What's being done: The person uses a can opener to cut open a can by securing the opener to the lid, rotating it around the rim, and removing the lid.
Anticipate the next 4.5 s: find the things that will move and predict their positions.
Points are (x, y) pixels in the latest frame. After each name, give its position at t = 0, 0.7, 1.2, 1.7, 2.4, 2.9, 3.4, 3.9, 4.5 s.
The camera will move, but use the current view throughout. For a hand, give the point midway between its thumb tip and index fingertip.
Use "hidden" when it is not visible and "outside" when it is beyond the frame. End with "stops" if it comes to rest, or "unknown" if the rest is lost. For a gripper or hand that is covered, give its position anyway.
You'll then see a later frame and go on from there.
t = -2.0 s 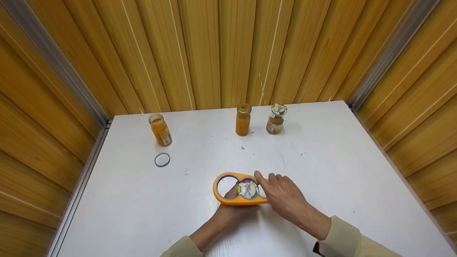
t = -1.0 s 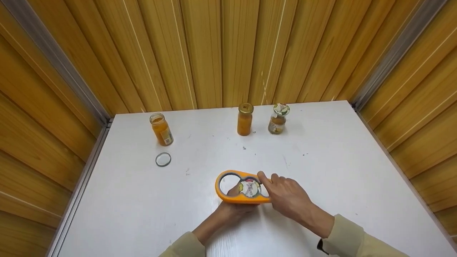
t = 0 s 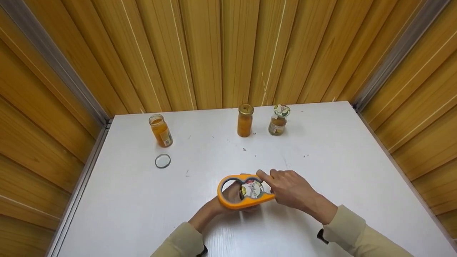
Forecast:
dark jam jar with pink label: hidden hidden hidden hidden hidden hidden (238, 191) (234, 188) (226, 173)
left hand: (261, 195) (258, 194) (257, 193) (258, 193) (260, 195) (257, 193) (254, 192) (247, 186) (235, 171)

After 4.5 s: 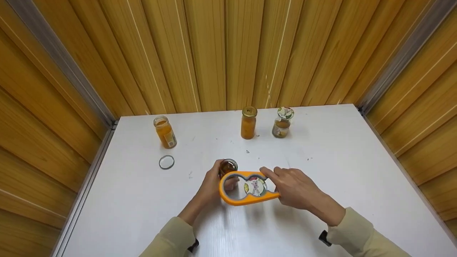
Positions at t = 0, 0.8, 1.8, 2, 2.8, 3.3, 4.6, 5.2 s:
dark jam jar with pink label: (229, 175) (219, 157) (210, 139) (210, 137) (208, 129) stops
left hand: (238, 173) (226, 154) (216, 137) (216, 135) (215, 128) (208, 131) (243, 184) (249, 185)

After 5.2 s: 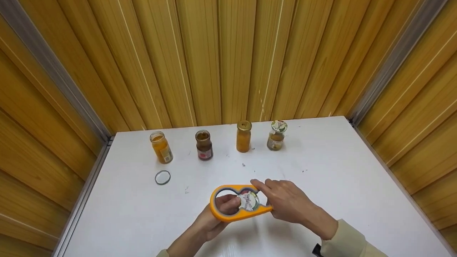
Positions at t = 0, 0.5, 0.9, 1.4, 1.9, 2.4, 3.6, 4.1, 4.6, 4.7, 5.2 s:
white fruit-patterned lid: (248, 201) (248, 202) (248, 202) (247, 204) (216, 190) (201, 172) stops
left hand: (245, 199) (246, 198) (246, 198) (243, 203) (215, 191) (200, 173) (207, 171) (209, 173) stops
right hand: (264, 196) (263, 198) (263, 197) (264, 197) (267, 199) (269, 199) stops

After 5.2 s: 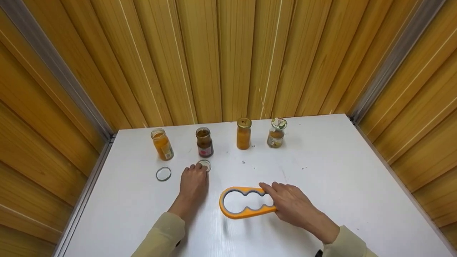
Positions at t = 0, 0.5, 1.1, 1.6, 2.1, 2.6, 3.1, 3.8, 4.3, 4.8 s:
orange and gray jar opener: (248, 202) (252, 203) (258, 203) (259, 203) (263, 203) (262, 204) (259, 203) (255, 202) (253, 201) (252, 197)
orange jar with gold lid: (243, 133) (243, 133) (243, 133) (244, 133) (243, 134) (243, 139) (239, 146) (235, 162) (233, 174) (233, 187)
left hand: (208, 173) (230, 156) (239, 136) (246, 129) (248, 130) (247, 135) (244, 143) (242, 159) (240, 171) (241, 184)
right hand: (270, 198) (274, 198) (280, 199) (281, 201) (285, 201) (282, 202) (280, 201) (276, 200) (274, 198) (274, 195)

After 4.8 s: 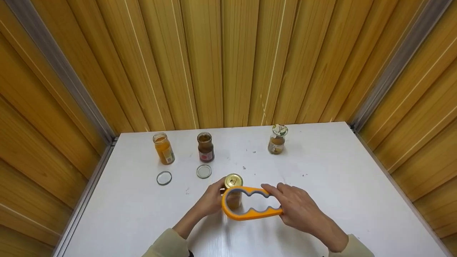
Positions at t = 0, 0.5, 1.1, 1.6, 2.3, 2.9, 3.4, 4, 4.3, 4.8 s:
orange and gray jar opener: (252, 203) (249, 200) (243, 209) stops
orange jar with gold lid: (233, 192) (236, 205) (243, 217) stops
left hand: (241, 189) (245, 203) (253, 212) (254, 215) (254, 216) (254, 215) (258, 216) stops
right hand: (274, 201) (271, 197) (265, 203) stops

